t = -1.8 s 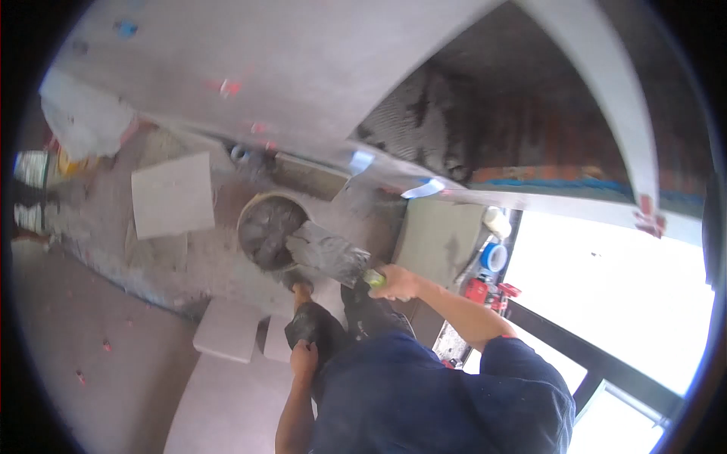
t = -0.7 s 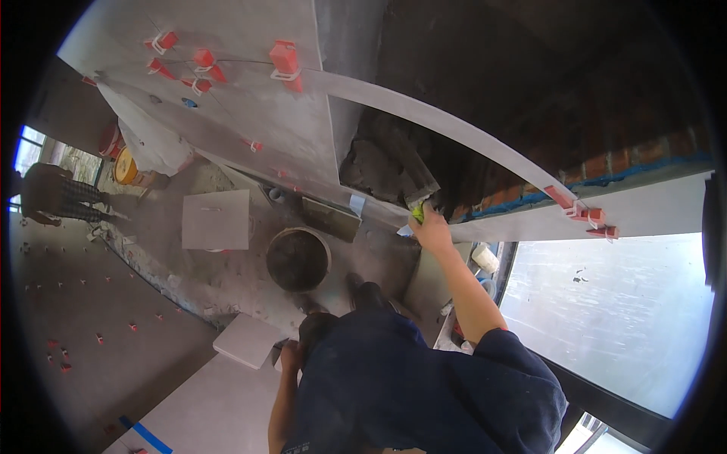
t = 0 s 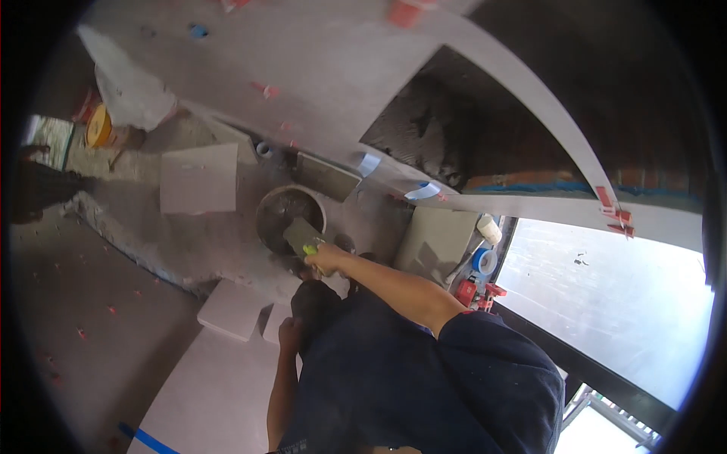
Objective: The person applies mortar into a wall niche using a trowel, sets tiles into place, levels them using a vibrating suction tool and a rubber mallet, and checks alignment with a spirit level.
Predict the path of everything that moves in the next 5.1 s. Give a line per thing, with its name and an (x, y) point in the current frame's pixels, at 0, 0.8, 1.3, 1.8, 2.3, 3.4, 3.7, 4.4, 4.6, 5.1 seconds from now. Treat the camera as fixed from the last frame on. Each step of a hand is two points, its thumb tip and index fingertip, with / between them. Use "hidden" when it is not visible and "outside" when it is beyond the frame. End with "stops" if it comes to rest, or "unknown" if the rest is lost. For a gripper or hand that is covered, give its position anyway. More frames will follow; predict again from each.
grey rectangular tile: (327, 178) (327, 178) (327, 176) (328, 181) (334, 184) (356, 193) (366, 217) (368, 286) (389, 281) (427, 182)
teal vibrating suction tool: hidden hidden hidden (315, 165) (320, 171) (342, 173) (358, 195) (405, 294) (431, 309) (472, 225)
left hand: (299, 319)/(299, 325) (305, 324)/(302, 328) (319, 252)/(317, 256) (301, 162)/(296, 162) (292, 165)/(291, 168) (316, 175)/(313, 176) (336, 192)/(334, 191) (314, 242)/(321, 226) (261, 234)/(275, 222) (255, 263)/(254, 266)
right hand: (307, 263)/(316, 264) (352, 193)/(353, 176) (344, 179)/(348, 170) (337, 180)/(343, 178) (331, 178)/(342, 174) (354, 191)/(356, 190) (366, 218)/(367, 217) (403, 305)/(407, 305) (423, 308)/(425, 308) (463, 228)/(464, 223)

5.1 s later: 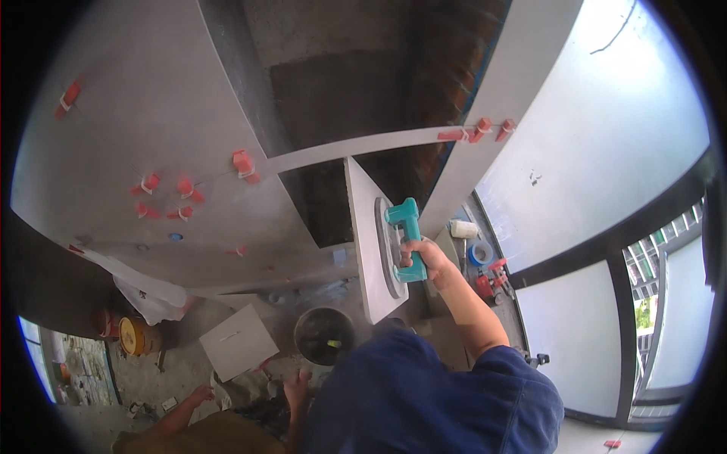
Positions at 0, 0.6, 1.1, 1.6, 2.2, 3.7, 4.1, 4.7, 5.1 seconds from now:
grey rectangular tile: (370, 241) (347, 188) (342, 189) (343, 196) (344, 207) (351, 203) stops
teal vibrating suction tool: (404, 242) (383, 186) (369, 178) (363, 185) (363, 198) (359, 202) stops
left hand: (302, 371)/(305, 376) (320, 363)/(329, 372) (334, 365)/(345, 371) (336, 367)/(348, 372) (345, 376)/(356, 379) (305, 417)/(317, 417) (239, 396)/(244, 396) (226, 388)/(228, 387) (225, 388)/(228, 388)
right hand: (405, 248)/(405, 244) (383, 191)/(383, 192) (370, 171)/(371, 171) (364, 175)/(365, 173) (359, 189)/(359, 187) (348, 196)/(368, 189) (346, 190)/(359, 191) (349, 193)/(361, 192) (349, 199)/(361, 193)

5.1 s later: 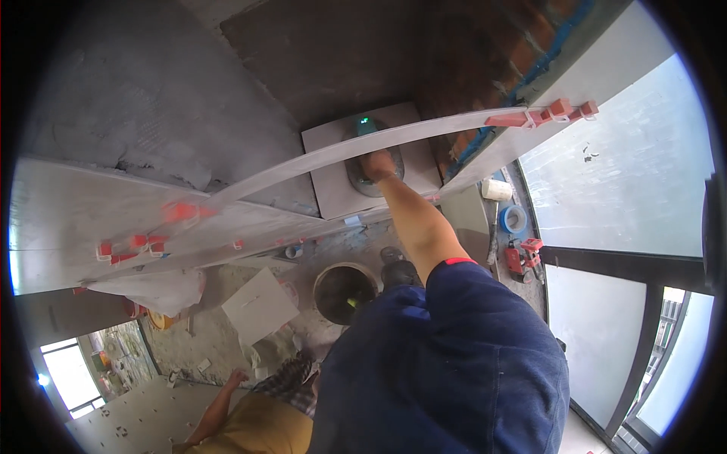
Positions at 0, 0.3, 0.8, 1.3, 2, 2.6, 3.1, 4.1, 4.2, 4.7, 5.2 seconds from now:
left hand: (248, 366)/(251, 364) (246, 365)/(249, 362) (250, 359)/(253, 357) (250, 367)/(252, 365) (253, 367)/(256, 364) (249, 372)/(251, 368) (252, 376)/(253, 371) (247, 357)/(249, 353) (236, 349)/(238, 347) (96, 314)/(94, 306) (63, 275)/(61, 268)
right hand: (361, 153)/(375, 144) (361, 152)/(374, 145) (372, 140)/(382, 135) (364, 125)/(373, 133) (368, 120)/(373, 129) (364, 141)/(364, 131) (364, 124)/(367, 131) (366, 133)/(371, 137) (359, 144)/(363, 140) (361, 144)/(365, 137) (358, 127)/(366, 133)

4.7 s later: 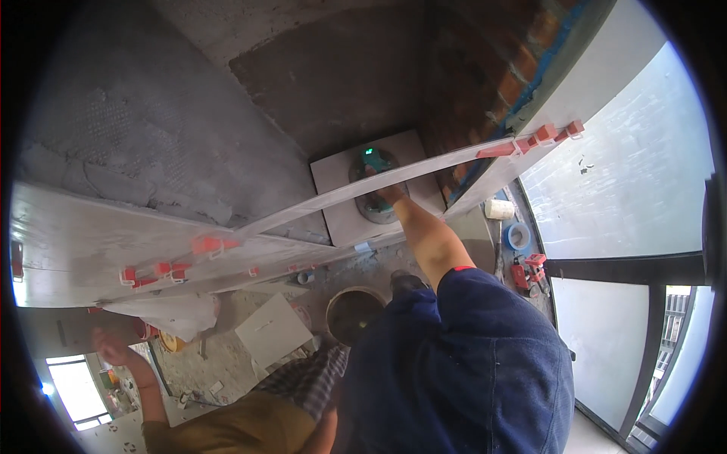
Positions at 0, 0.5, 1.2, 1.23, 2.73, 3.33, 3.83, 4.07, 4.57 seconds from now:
left hand: (111, 338)/(108, 329) (77, 298)/(74, 291) (319, 345)/(316, 340) (319, 345)/(316, 340) (331, 364)/(329, 364) (329, 355)/(326, 353) (328, 345)/(327, 343) (336, 348)/(334, 347) (309, 340)/(307, 334)
right hand: (365, 174)/(368, 166) (361, 158)/(369, 163) (368, 151)/(381, 166) (369, 151)/(382, 166) (366, 162)/(376, 166) (372, 151)/(383, 170) (370, 172)/(373, 166) (377, 178)/(373, 170) (368, 176)/(366, 167)

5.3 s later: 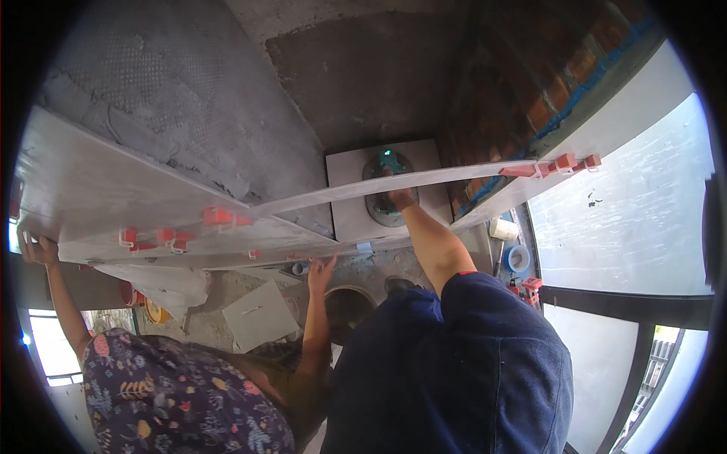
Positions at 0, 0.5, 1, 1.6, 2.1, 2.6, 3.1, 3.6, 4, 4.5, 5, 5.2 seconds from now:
teal vibrating suction tool: (390, 186) (386, 187) (394, 185) (396, 186) (392, 187) (392, 187) (391, 188) (398, 187) (396, 186) (392, 186) (389, 217) (413, 275)
left hand: (326, 263)/(326, 248) (319, 284)/(323, 274) (412, 251)/(424, 241) (337, 301)/(331, 299) (330, 363)/(326, 363) (317, 371)/(315, 364) (318, 394)/(318, 391) (314, 391)/(307, 389) (314, 387)/(309, 388) (313, 391)/(309, 392) (309, 380)/(304, 379) (310, 365)/(307, 365)
right hand: (381, 173)/(389, 168) (388, 158)/(390, 158) (397, 151)/(397, 162) (392, 154)/(395, 168) (390, 154)/(394, 166) (393, 154)/(394, 164) (389, 159)/(389, 162) (391, 163)/(393, 156) (395, 162)/(396, 161) (388, 176)/(386, 164) (385, 201)/(390, 197) (400, 259)/(404, 255)

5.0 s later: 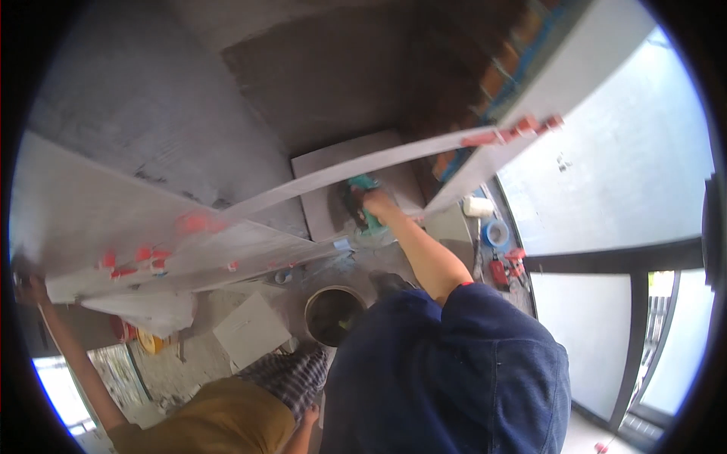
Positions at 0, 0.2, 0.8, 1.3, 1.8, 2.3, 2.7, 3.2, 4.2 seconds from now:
teal vibrating suction tool: (367, 204) (397, 257) (503, 351) (509, 324) (517, 317) stops
white rubber mallet: (478, 220) (478, 220) (478, 220) (478, 220) (486, 224) (485, 225) (460, 258) (378, 201) (360, 189)
left hand: (307, 381)/(303, 381) (307, 366)/(304, 366) (335, 343)/(333, 341) (344, 333)/(344, 329) (357, 323)/(356, 323) (334, 214)/(331, 208) (335, 227)/(322, 205) (347, 254)/(332, 228) (351, 224)/(338, 206)
right hand: (361, 190)/(365, 185) (382, 245)/(386, 241) (494, 340)/(495, 342) (500, 326)/(506, 327) (479, 260)/(484, 257) (477, 252)/(481, 255) (455, 294)/(458, 300) (397, 238)/(404, 243) (378, 215)/(385, 219)

